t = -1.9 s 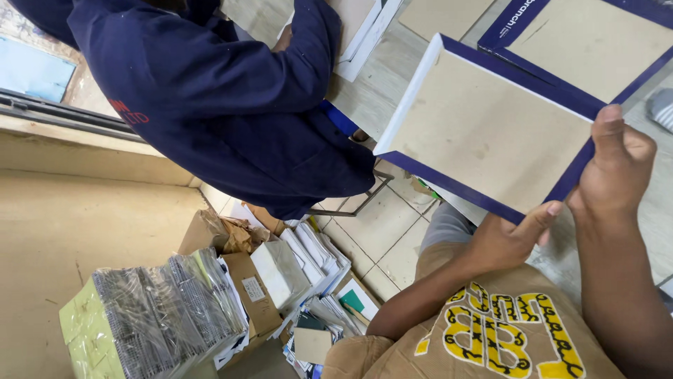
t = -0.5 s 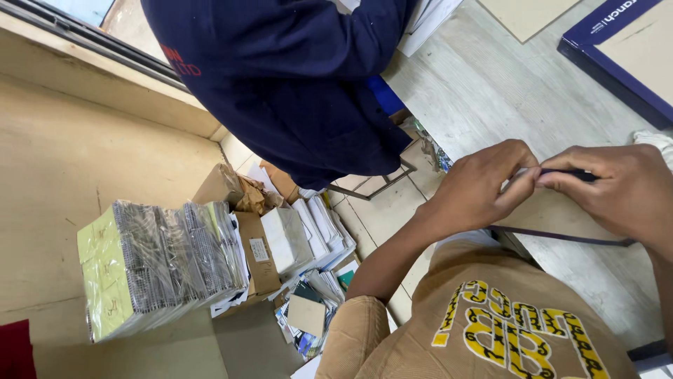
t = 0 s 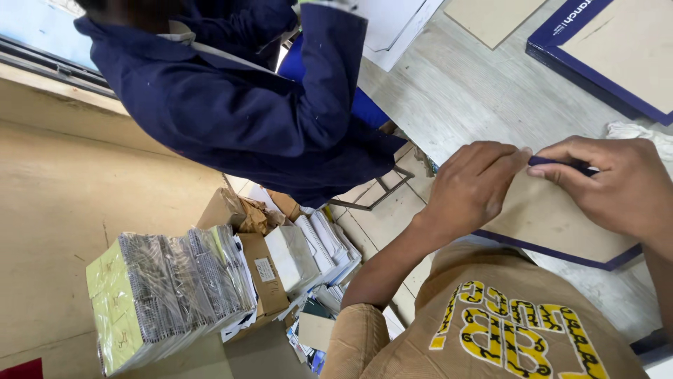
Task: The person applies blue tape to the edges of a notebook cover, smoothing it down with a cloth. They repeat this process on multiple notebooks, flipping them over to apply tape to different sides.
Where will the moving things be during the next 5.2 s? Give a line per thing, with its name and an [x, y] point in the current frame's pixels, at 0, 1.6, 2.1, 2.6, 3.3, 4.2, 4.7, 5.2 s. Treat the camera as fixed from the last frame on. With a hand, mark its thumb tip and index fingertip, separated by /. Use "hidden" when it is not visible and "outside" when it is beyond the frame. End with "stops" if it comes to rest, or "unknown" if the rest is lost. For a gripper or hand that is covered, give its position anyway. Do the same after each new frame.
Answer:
blue notebook cover with blue-edged cardboard backing: [557, 213] [539, 205] [542, 213] [546, 223] [521, 230] [515, 214] stops
left hand: [509, 165]/[525, 157] [537, 181]/[523, 198] [547, 173]/[560, 174] [521, 164]/[542, 166] [472, 171]/[484, 174] [495, 187]/[486, 153] [517, 189]/[530, 160] [516, 198]/[532, 173]
right hand: [535, 166]/[536, 163] [543, 183]/[528, 150] [547, 159]/[553, 164] [546, 183]/[531, 156] [594, 177]/[580, 180] [561, 176]/[558, 168] [559, 177]/[557, 163] [537, 162]/[531, 152]

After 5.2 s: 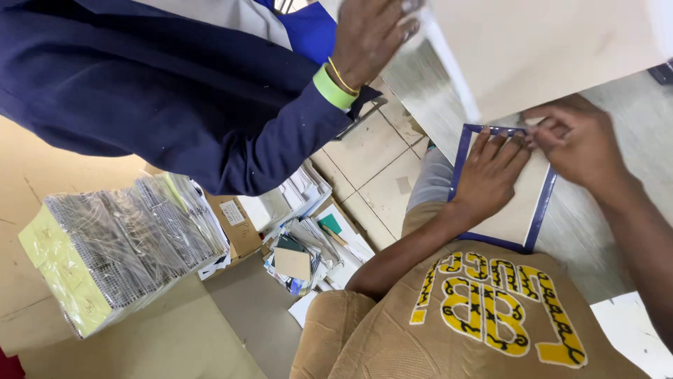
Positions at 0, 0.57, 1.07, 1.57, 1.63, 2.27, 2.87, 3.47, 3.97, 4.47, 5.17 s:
blue notebook cover with blue-edged cardboard backing: [505, 187] [506, 201] [571, 180] [591, 146] [594, 140] [531, 172] [529, 183] stops
crumpled white cloth: [644, 119] [644, 119] hidden hidden hidden [622, 192] [617, 209] [593, 135] [587, 137] [603, 147] [588, 114]
left hand: [506, 171]/[530, 145] [515, 181]/[529, 157] [603, 201]/[594, 202] unknown
right hand: [537, 130]/[533, 117] [549, 157]/[539, 144] unknown

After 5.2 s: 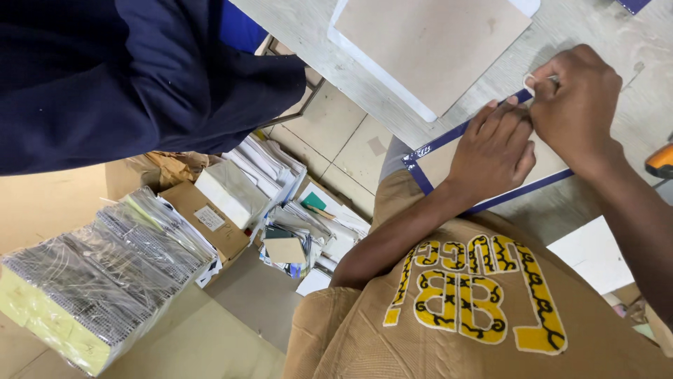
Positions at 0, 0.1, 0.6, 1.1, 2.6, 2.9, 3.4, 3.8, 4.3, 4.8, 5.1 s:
blue notebook cover with blue-edged cardboard backing: [490, 153] [488, 154] [494, 161] [505, 177] outside stops
cardboard notebook cover with white and blue flaps: [431, 40] [431, 40] [431, 40] [431, 40] [431, 40] [431, 40] [455, 65] [437, 125] [452, 136] [474, 129] [470, 116]
crumpled white cloth: [532, 84] [530, 90] [586, 162] [618, 143] stops
left hand: [529, 141]/[529, 121] [528, 141]/[527, 120] [590, 100]/[553, 81] [508, 109]/[502, 132] [312, 67]/[305, 48] [314, 3]/outside [365, 82]/[358, 72] [350, 161]/[338, 139] [434, 115]/[444, 75] [406, 99]/[417, 90] [411, 77]/[415, 66]
right hand: [549, 82]/[537, 88] [537, 87]/[540, 97] [585, 177]/[577, 170] [647, 177]/[672, 150] [591, 21]/outside [543, 156]/[557, 130] [572, 141]/[601, 110] [510, 116]/[510, 73] [497, 119]/[530, 100] [541, 111]/[547, 54] [541, 89]/[546, 78]

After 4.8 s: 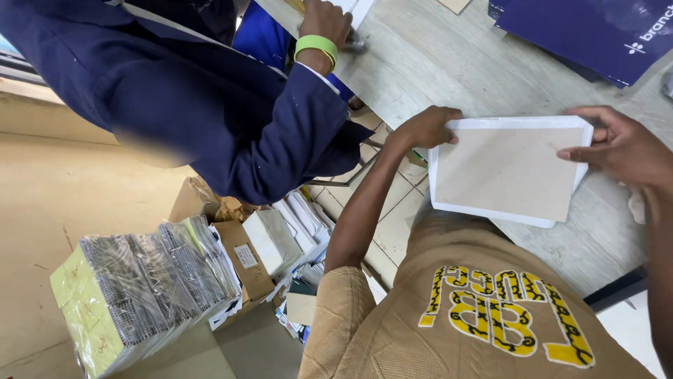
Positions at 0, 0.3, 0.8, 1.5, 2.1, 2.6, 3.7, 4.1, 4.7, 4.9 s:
cardboard notebook cover with white and blue flaps: [507, 171] [505, 167] [499, 151] [506, 153] [497, 151] [493, 155] [483, 147] stops
crumpled white cloth: [637, 204] [637, 204] [637, 204] [637, 204] [537, 129] [559, 138] [500, 123] [476, 119] [486, 116] [547, 138]
left hand: [451, 139]/[461, 134] [456, 130]/[460, 123] [481, 133]/[458, 96] [531, 144]/[538, 120] [535, 141]/[526, 126] [524, 159]/[507, 118] [474, 133]/[463, 119] [473, 139]/[465, 124] [475, 136]/[463, 120] [473, 133]/[460, 120]
right hand: [563, 157]/[565, 118] [564, 147]/[568, 140] [549, 144]/[563, 121] [538, 146]/[562, 105] [544, 119]/[531, 113] [563, 149]/[558, 134] [502, 119]/[501, 121] [483, 114]/[487, 119] [492, 116]/[494, 115] [556, 133]/[550, 131]

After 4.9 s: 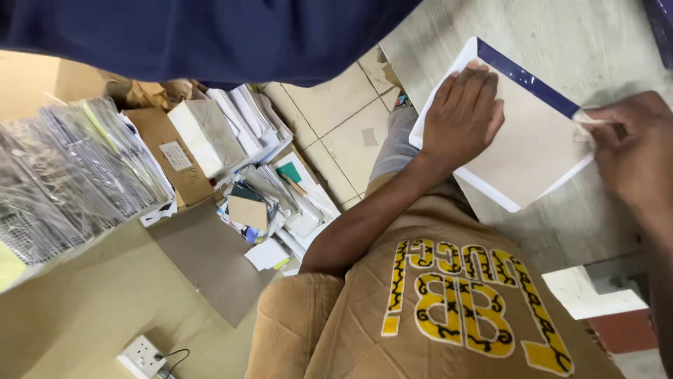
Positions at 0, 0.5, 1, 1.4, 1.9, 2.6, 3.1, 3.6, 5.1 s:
cardboard notebook cover with white and blue flaps: [507, 124] [522, 136] [521, 149] [597, 140] [568, 209] [521, 137] [521, 130] [522, 130] [549, 141]
crumpled white cloth: [585, 124] [643, 225] [637, 223] stops
left hand: [501, 95]/[494, 72] [516, 147]/[561, 76] [524, 151]/[546, 103] [582, 148]/[526, 105] [550, 184]/[642, 124] [492, 76]/[487, 66] [491, 60]/[492, 56] [494, 58]/[501, 53] [574, 126]/[598, 107]
right hand: [592, 115]/[588, 110] [647, 217]/[651, 212] [643, 210]/[627, 209] [558, 195]/[579, 165] [598, 180]/[590, 151] [581, 137]/[598, 113] [576, 130]/[607, 109] [567, 134]/[612, 112] [588, 147]/[604, 118]

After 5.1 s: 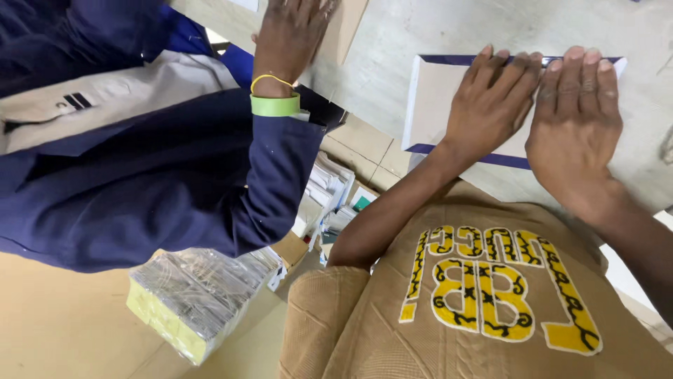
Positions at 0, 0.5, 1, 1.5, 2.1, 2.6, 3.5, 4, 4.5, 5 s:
cardboard notebook cover with white and blue flaps: [510, 112] [504, 113] [489, 118] [482, 128] [477, 125] [469, 121] [457, 121] [484, 126] [510, 98] [501, 122]
crumpled white cloth: [668, 147] outside [566, 58] [561, 71] [533, 69] [437, 68] [415, 76] [539, 90] outside outside
left hand: [532, 85]/[538, 60] [548, 104]/[552, 64] [548, 105]/[542, 74] [511, 119]/[472, 78] [491, 105]/[462, 84] [462, 99]/[454, 88] [449, 107]/[445, 90] [456, 107]/[447, 85] [527, 114]/[508, 48] [516, 124]/[485, 74]
right hand: [552, 100]/[554, 65] outside [577, 59]/[569, 54] [587, 75]/[571, 71] [567, 65]/[542, 69] [465, 51]/[461, 54] [459, 60]/[458, 75] outside unknown

